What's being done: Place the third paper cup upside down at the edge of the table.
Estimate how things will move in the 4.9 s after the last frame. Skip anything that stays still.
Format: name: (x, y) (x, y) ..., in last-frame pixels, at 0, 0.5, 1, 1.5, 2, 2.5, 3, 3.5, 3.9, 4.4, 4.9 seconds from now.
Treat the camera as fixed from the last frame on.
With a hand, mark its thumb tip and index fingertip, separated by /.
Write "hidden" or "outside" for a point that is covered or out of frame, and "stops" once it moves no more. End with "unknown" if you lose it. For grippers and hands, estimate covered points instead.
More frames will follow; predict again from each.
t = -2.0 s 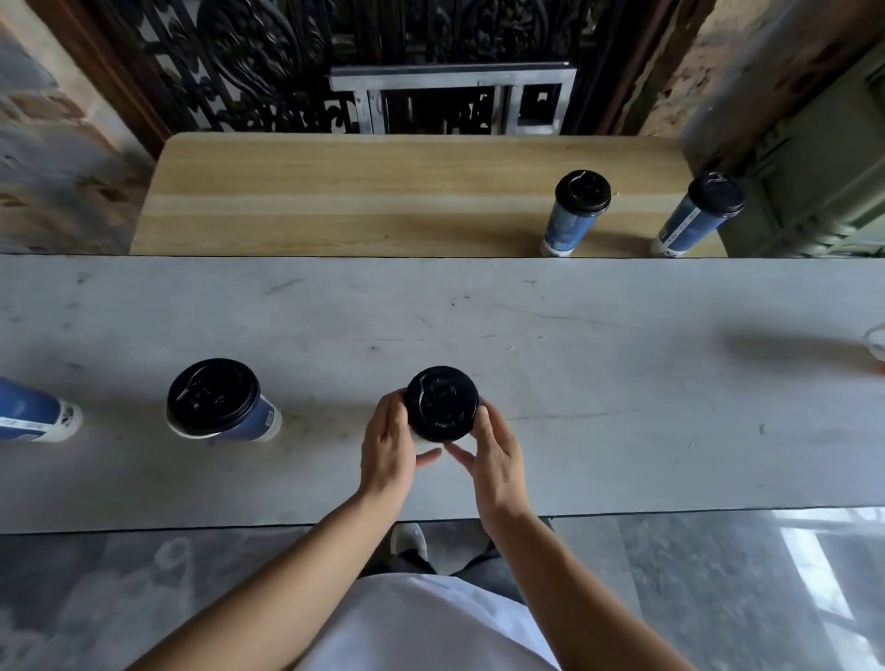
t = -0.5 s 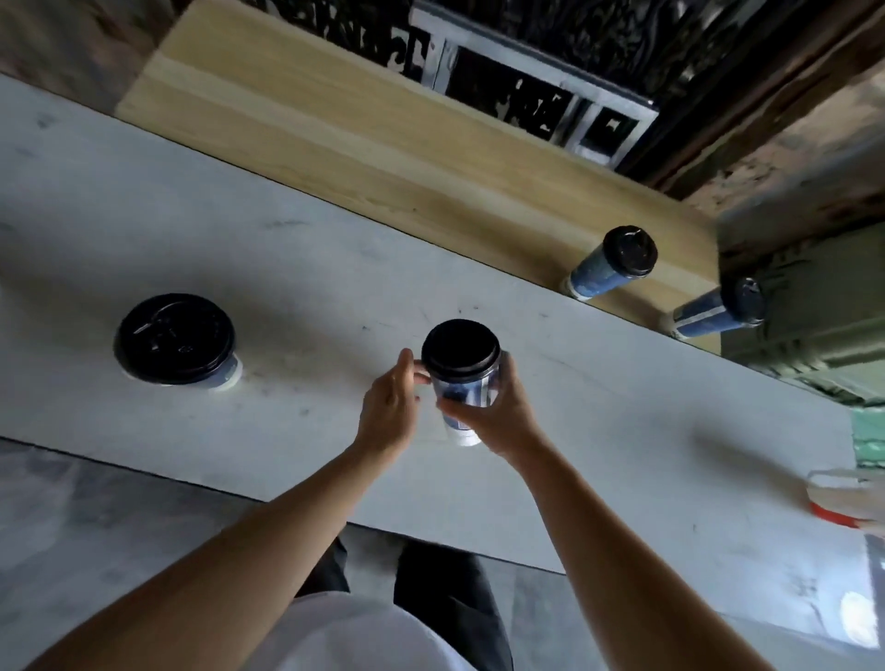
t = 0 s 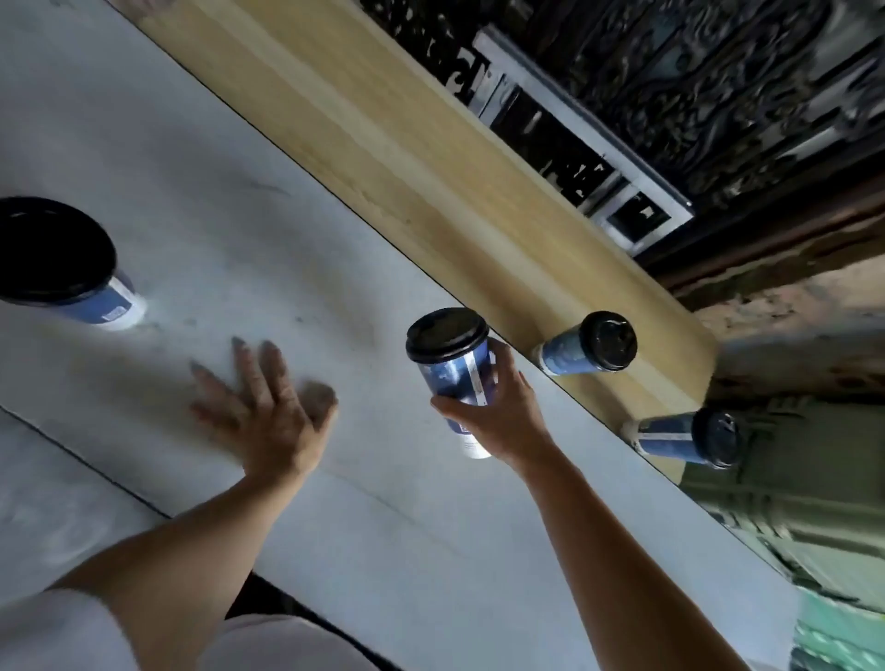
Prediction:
blue paper cup with black lid: (458, 378) (498, 267) (501, 207) (497, 220) (496, 215) (471, 271) (488, 263) (467, 217) (477, 238) (486, 236) (475, 245)
left hand: (331, 398)/(274, 357) (315, 391)/(264, 354) stops
right hand: (433, 404)/(469, 346) (509, 296)/(465, 243) (503, 229)/(484, 195) (505, 243)/(481, 214) (504, 232)/(489, 205) (496, 309)/(485, 267) (507, 301)/(485, 257) (457, 244)/(481, 188) (455, 270)/(495, 241) (464, 266)/(504, 239) (452, 287)/(487, 262)

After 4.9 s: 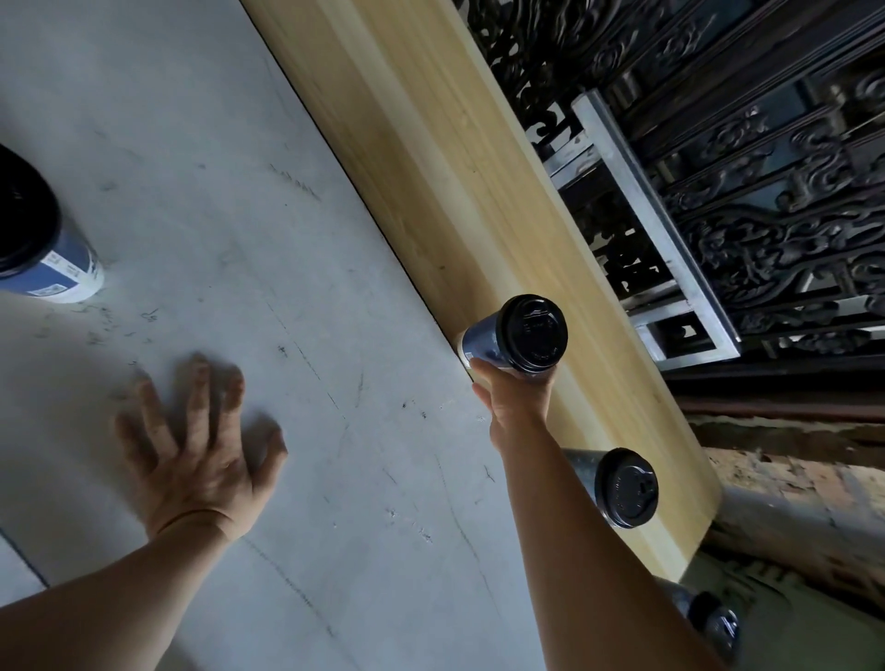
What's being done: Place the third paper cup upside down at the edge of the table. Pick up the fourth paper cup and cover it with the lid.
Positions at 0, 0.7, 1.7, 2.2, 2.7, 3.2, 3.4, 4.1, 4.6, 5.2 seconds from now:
blue paper cup with black lid: (39, 235) (39, 235) outside (140, 345) (134, 358) (154, 375) (151, 373) (159, 358) (149, 368) (192, 366)
left hand: (276, 439)/(228, 376) (263, 460)/(247, 402) outside (64, 429)/(118, 327) (53, 383)/(120, 348) (87, 308)/(129, 340) (90, 301)/(136, 327) (91, 284)/(134, 309) (121, 286)/(142, 312) (100, 314)/(137, 340)
right hand: (469, 364)/(517, 348) (349, 513)/(373, 485) outside (30, 381)/(165, 269) (48, 409)/(140, 294) (193, 376)/(167, 350) (187, 388)/(155, 364) (183, 396)/(172, 363) (193, 403)/(168, 376) (232, 405)/(204, 367)

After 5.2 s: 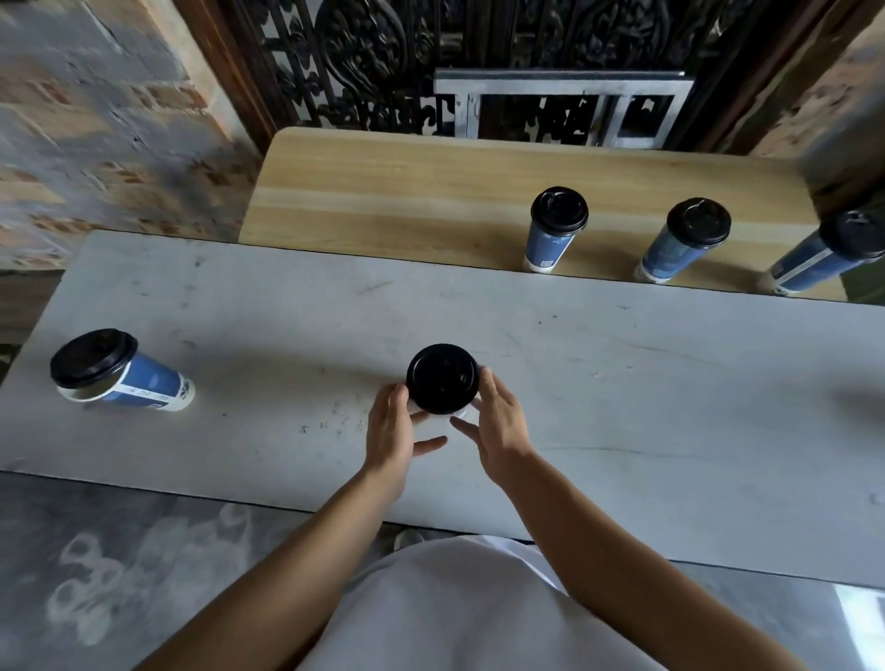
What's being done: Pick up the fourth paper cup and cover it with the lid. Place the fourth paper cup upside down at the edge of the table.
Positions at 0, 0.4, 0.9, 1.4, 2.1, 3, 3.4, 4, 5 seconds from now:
blue paper cup with black lid: (442, 383) (454, 375) (455, 350) (472, 352) (478, 365) (429, 288) (409, 252) (414, 155) (407, 136)
left hand: (401, 385)/(419, 386) (416, 359)/(430, 364) (419, 350)/(431, 357) (434, 336)/(446, 348) (430, 343)/(446, 352) (384, 319)/(371, 310) (394, 346)/(348, 325) (382, 339)/(349, 325) (380, 338)/(347, 327)
right hand: (479, 366)/(453, 365) (489, 350)/(461, 359) (498, 344)/(475, 348) (505, 328)/(488, 342) (503, 348)/(484, 341) (426, 311)/(436, 258) (423, 276)/(402, 229) (428, 194)/(397, 184) (422, 175)/(389, 167)

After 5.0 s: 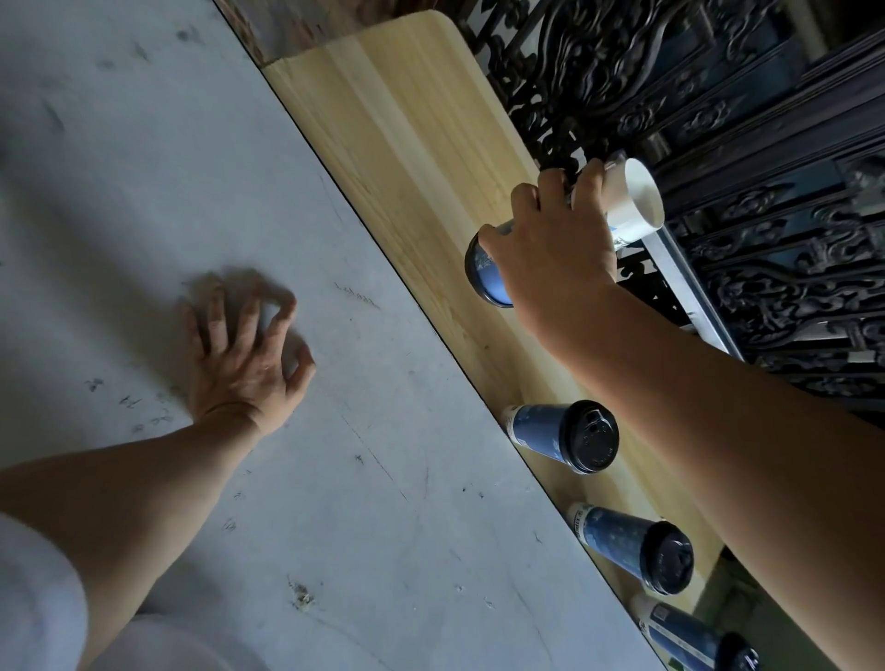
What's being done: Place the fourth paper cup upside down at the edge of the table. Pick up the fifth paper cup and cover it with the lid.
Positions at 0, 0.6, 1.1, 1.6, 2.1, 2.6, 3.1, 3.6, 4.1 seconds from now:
blue paper cup with black lid: (561, 232) (571, 234) (482, 260) (484, 284) (479, 292) stops
left hand: (304, 358)/(283, 304) (305, 358)/(284, 304) (303, 359)/(285, 304) (299, 354)/(281, 304) (299, 355)/(280, 302) (296, 358)/(283, 309) (69, 528)/(25, 547) outside outside
right hand: (528, 283)/(508, 230) (534, 278)/(514, 228) (462, 285)/(505, 236) (441, 304)/(499, 296) (432, 328)/(479, 320) (337, 497)/(352, 431) (186, 650)/(197, 596) outside outside

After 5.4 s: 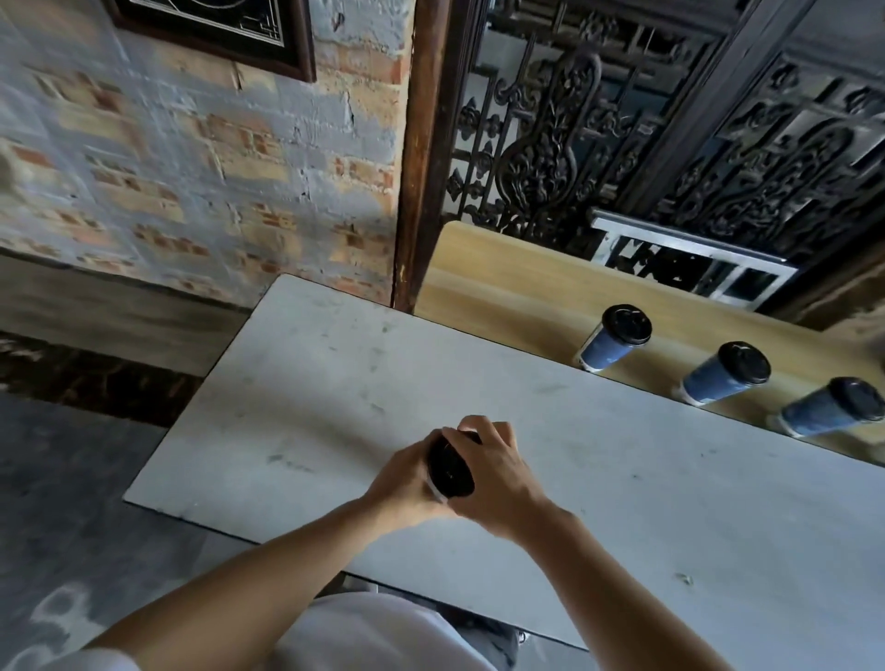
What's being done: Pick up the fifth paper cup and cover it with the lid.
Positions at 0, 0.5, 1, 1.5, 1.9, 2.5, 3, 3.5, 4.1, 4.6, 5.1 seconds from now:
blue paper cup with black lid: (451, 466) (454, 471) (464, 482) (463, 472) (463, 473) (464, 474) (480, 465) (478, 462) (476, 463) (475, 461) (468, 465)
left hand: (471, 505)/(463, 446) (448, 510)/(461, 454) (435, 454)/(447, 462) (442, 430)/(452, 444) (444, 431)/(458, 443) (442, 433)/(465, 441) (454, 432)/(454, 455) (454, 429)/(471, 431) (451, 431)/(468, 437) (452, 423)/(448, 445) (446, 427)/(463, 432)
right hand: (452, 490)/(440, 431) (450, 504)/(450, 432) (461, 487)/(483, 446) (502, 464)/(480, 451) (501, 461)/(482, 452) (501, 463)/(482, 456) (517, 452)/(492, 443) (518, 450)/(496, 441) (518, 448)/(498, 443) (516, 444)/(489, 441) (510, 447)/(487, 440)

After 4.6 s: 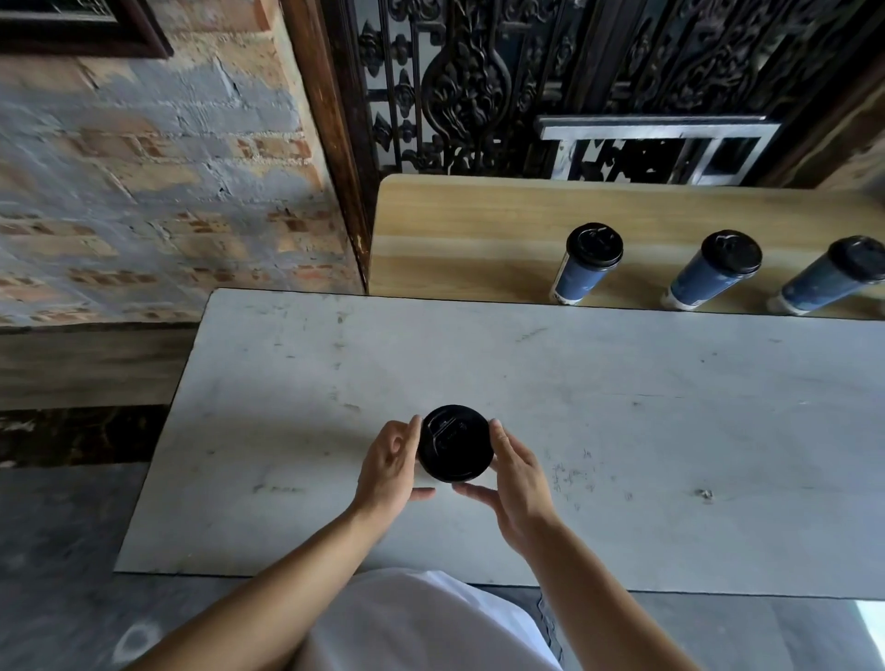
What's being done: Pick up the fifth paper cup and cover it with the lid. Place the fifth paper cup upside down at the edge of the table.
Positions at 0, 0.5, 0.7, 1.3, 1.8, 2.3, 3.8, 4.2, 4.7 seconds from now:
blue paper cup with black lid: (455, 444) (449, 449) (450, 453) (452, 460) (453, 451) (456, 449) (496, 351) (491, 276) (458, 223)
left hand: (416, 415)/(422, 436) (412, 421)/(434, 419) (408, 431)/(433, 423) (412, 432)/(425, 439) (410, 437)/(429, 425) (417, 428)/(437, 417) (420, 418)/(392, 393) (419, 415)/(369, 403) (416, 415)/(371, 405)
right hand: (490, 420)/(461, 423) (486, 424)/(460, 422) (485, 425)/(457, 427) (491, 449)/(462, 441) (490, 441)/(463, 435) (494, 433)/(469, 433) (495, 375)/(482, 310) (501, 296)/(456, 258) (476, 252)/(431, 249)

